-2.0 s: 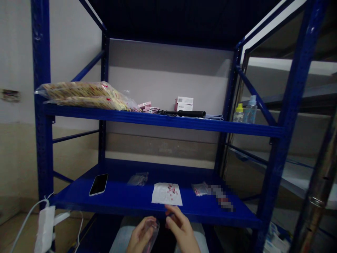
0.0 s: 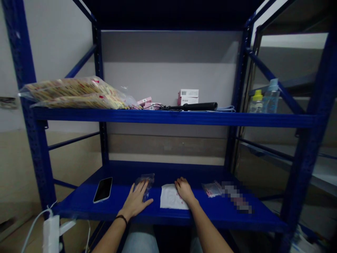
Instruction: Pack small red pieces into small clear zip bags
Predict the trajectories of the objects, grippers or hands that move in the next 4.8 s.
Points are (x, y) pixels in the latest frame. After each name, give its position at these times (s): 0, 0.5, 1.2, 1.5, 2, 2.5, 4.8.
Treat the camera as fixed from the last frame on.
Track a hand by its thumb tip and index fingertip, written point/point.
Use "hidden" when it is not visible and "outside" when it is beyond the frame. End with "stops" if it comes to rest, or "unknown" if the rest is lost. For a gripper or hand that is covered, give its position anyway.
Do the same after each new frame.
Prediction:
small clear zip bag: hidden hidden (214, 188) (208, 188) (188, 228) (186, 223) outside
left hand: (152, 199)/(149, 181) (152, 195)/(147, 182) (157, 190)/(147, 179) (176, 197)/(177, 192) (189, 238)/(190, 234) (184, 233)/(186, 233) unknown
right hand: (177, 181)/(176, 185) (194, 175)/(193, 178) (220, 188)/(218, 188) (209, 185)/(208, 187) (186, 234)/(181, 234) (183, 231)/(181, 235) outside

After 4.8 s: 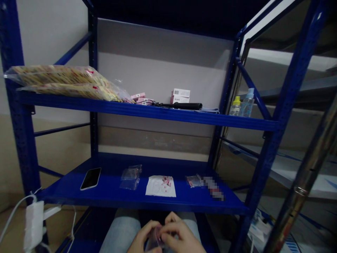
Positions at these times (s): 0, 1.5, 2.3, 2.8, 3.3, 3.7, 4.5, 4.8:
small clear zip bag: (155, 238) (129, 186) stops
small clear zip bag: hidden hidden hidden hidden hidden (197, 178) (165, 189) (156, 199)
right hand: (162, 232)/(159, 238) (163, 173)/(164, 176) (169, 170)/(168, 173) unknown

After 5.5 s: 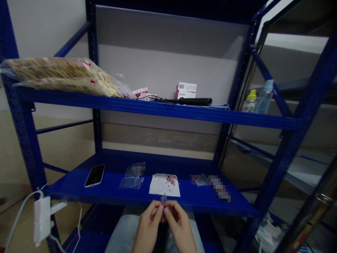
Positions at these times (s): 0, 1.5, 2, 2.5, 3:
small clear zip bag: (163, 204) (161, 226) (162, 228) (196, 203) (142, 168)
left hand: (164, 207)/(166, 212) (165, 239)/(167, 212) (167, 237)/(170, 222) (199, 209)/(196, 204) (148, 170)/(148, 164)
right hand: (165, 208)/(162, 208) (165, 233)/(160, 228) (171, 220)/(168, 220) (201, 198)/(197, 198) (200, 186)/(198, 190)

